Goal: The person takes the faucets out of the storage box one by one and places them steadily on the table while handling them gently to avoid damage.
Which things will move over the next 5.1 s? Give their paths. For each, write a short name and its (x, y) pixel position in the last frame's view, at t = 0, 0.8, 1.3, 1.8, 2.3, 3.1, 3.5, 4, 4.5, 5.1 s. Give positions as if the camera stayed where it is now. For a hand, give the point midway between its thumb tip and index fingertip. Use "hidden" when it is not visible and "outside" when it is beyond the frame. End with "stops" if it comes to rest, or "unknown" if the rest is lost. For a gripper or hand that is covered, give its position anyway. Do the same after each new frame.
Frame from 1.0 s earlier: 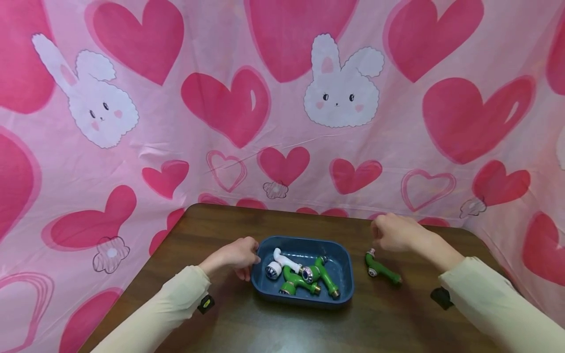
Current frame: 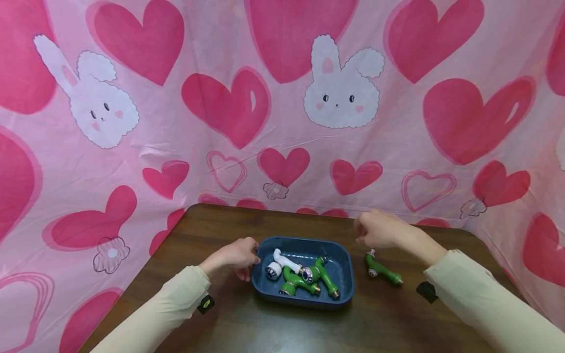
right hand: (358, 245) (349, 243) (346, 245) (342, 245) (339, 243) (333, 245) (330, 246) (326, 245) (323, 247) (321, 251)

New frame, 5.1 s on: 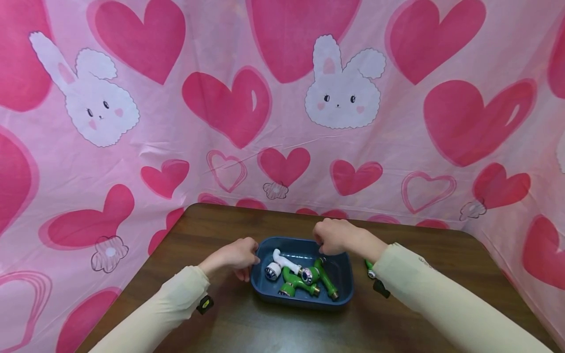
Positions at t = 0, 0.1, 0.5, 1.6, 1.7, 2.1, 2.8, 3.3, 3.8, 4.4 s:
right hand: (321, 252) (320, 252) (319, 254) (319, 267) (319, 268) (318, 272) (316, 277) (315, 278) stops

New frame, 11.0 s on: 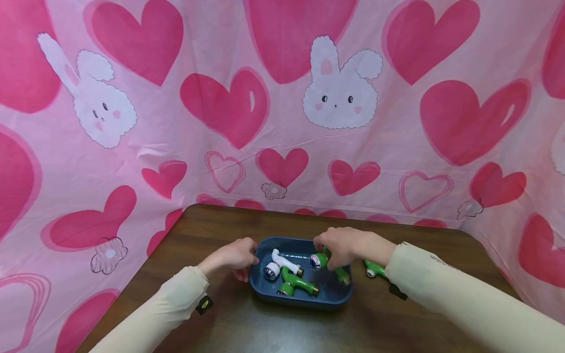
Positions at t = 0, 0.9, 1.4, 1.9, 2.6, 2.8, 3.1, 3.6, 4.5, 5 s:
green faucet with chrome knob: (329, 263) (339, 258) (348, 256) (354, 256) (360, 258) (362, 257) (364, 258) (369, 260) (379, 264) (384, 266)
right hand: (325, 266) (334, 260) (342, 258) (349, 259) (355, 259) (357, 261) (360, 262) (364, 263) (374, 266) (379, 267)

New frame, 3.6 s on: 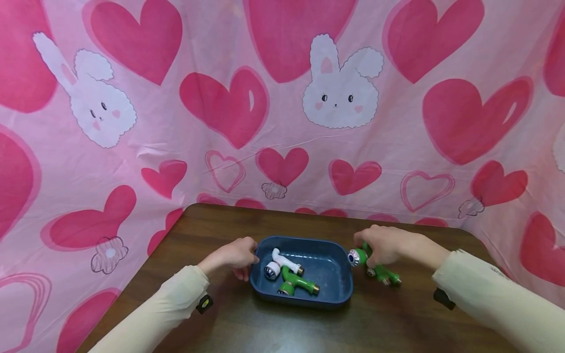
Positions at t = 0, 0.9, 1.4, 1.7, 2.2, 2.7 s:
green faucet with chrome knob: (369, 260) (380, 264) (384, 266) (388, 267) (394, 267) (398, 268)
right hand: (364, 262) (374, 266) (380, 267) (383, 267) (389, 267) (395, 267)

